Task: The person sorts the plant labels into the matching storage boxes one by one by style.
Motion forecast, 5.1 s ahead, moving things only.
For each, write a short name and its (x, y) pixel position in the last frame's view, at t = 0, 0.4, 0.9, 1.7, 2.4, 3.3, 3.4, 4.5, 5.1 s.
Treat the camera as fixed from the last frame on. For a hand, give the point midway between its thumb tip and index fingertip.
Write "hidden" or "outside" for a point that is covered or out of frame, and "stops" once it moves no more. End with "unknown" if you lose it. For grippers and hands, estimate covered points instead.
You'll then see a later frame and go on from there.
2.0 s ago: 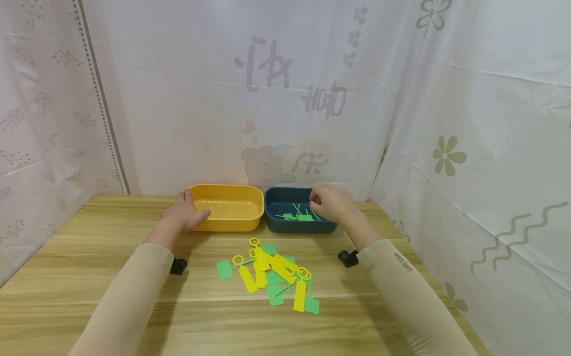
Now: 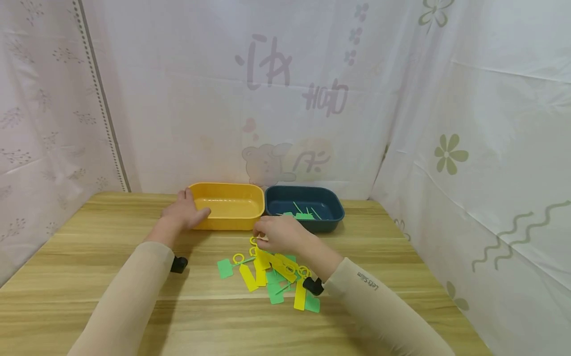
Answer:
green T-shaped plant label: (227, 268) (227, 268) (227, 267) (237, 252) (277, 220) (299, 216) (299, 216) (299, 216) hidden
green T-shaped plant label: (277, 295) (277, 295) (277, 295) (277, 295) (277, 295) (277, 295) (277, 295) (273, 298) (259, 304)
yellow ring-top plant label: (300, 294) (300, 294) (300, 294) (300, 294) (300, 294) (300, 294) (300, 294) (298, 295) (287, 302)
yellow ring-top plant label: (283, 269) (283, 269) (283, 269) (283, 269) (283, 269) (283, 269) (283, 269) (276, 273) (270, 269)
yellow ring-top plant label: (287, 263) (287, 263) (287, 263) (287, 263) (287, 263) (287, 263) (287, 263) (273, 262) (279, 263)
yellow ring-top plant label: (260, 272) (260, 272) (260, 272) (260, 272) (260, 272) (260, 272) (260, 272) (256, 272) (254, 282)
right hand: (266, 242) (259, 261) (259, 263) (269, 247) (306, 224) (321, 214) (320, 216) (291, 271) (296, 267)

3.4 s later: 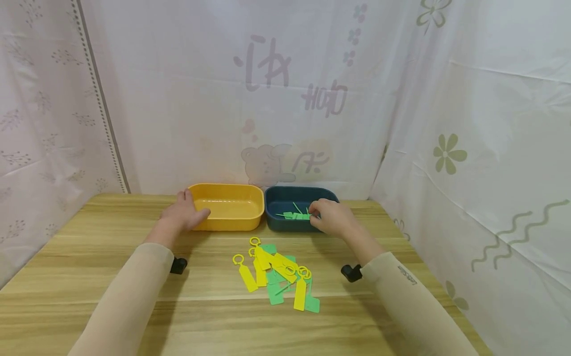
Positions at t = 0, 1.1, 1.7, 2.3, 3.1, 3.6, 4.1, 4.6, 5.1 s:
green T-shaped plant label: (276, 296) (273, 298) (259, 305) stops
yellow ring-top plant label: (300, 293) (297, 295) (286, 302) stops
yellow ring-top plant label: (262, 256) (262, 256) (268, 254) (277, 248) (291, 240) stops
yellow ring-top plant label: (283, 270) (276, 274) (270, 270) (267, 270) hidden hidden hidden hidden hidden
yellow ring-top plant label: (286, 263) (272, 263) (279, 264) (285, 264) (302, 243) stops
right hand: (320, 216) (291, 272) (295, 267) (296, 273) (299, 272) (285, 276) (282, 275) (281, 276) (276, 264)

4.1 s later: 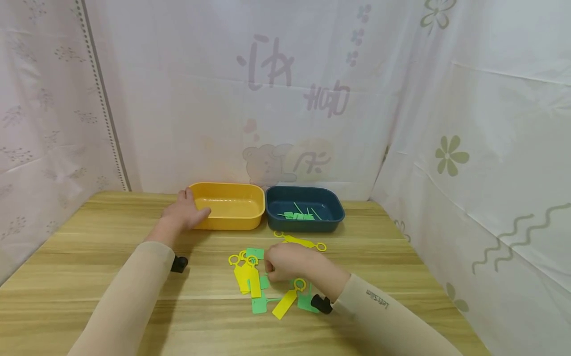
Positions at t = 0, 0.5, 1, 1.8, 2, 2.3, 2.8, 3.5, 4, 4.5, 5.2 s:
green T-shaped plant label: (299, 284) hidden hidden (279, 237) (283, 223) (294, 213) (302, 215) stops
right hand: (282, 275) (282, 275) (277, 264) (292, 221) (299, 208) (310, 197) (320, 189) (314, 208) (294, 217) (274, 237) (268, 253)

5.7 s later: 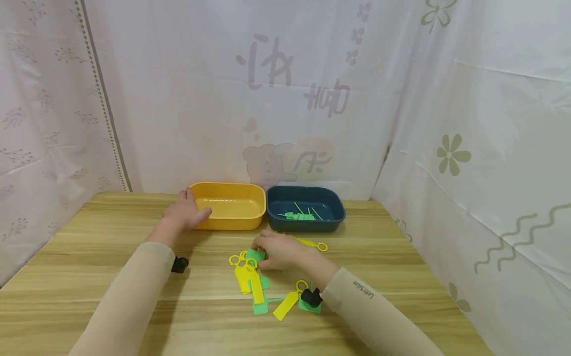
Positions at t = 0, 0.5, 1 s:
green T-shaped plant label: (255, 256) (261, 235) (285, 193)
right hand: (267, 258) (274, 241) (297, 201)

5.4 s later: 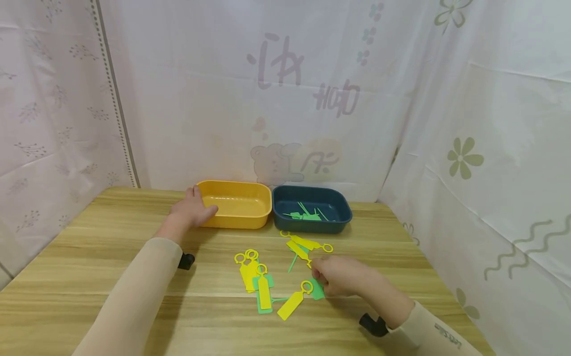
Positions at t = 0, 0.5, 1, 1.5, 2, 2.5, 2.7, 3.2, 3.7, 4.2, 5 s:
green T-shaped plant label: (317, 289) (315, 264) (314, 239) (313, 197) (316, 186) (296, 208) stops
yellow ring-top plant label: (299, 250) (299, 250) (299, 250) (299, 250) (299, 250) (299, 250) (299, 250) (299, 250) (296, 247) (310, 246) hidden
right hand: (334, 284) (332, 273) (331, 241) (329, 200) (331, 187) (329, 196) (320, 201) (305, 230) (309, 255) (327, 247) (314, 259)

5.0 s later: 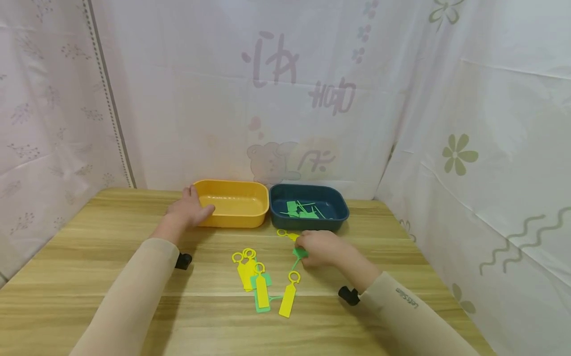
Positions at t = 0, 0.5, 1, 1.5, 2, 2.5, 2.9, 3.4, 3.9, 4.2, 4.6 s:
green T-shaped plant label: (300, 254) (297, 253) (295, 255) (293, 254) (292, 255) (294, 255) (297, 254) (296, 247) (304, 216) (311, 202) (306, 213)
right hand: (312, 257) (306, 255) (309, 256) (309, 257) (307, 258) (309, 256) (311, 259) (309, 252) (320, 223) (324, 207) (325, 206)

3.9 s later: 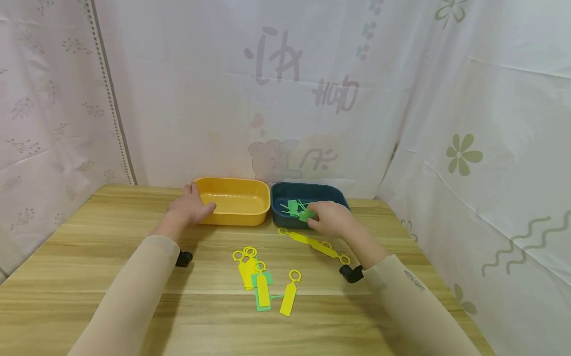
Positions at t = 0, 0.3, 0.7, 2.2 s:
green T-shaped plant label: (306, 215) (313, 200) (307, 212) (307, 212)
right hand: (321, 222) (326, 206) (327, 205) (273, 284)

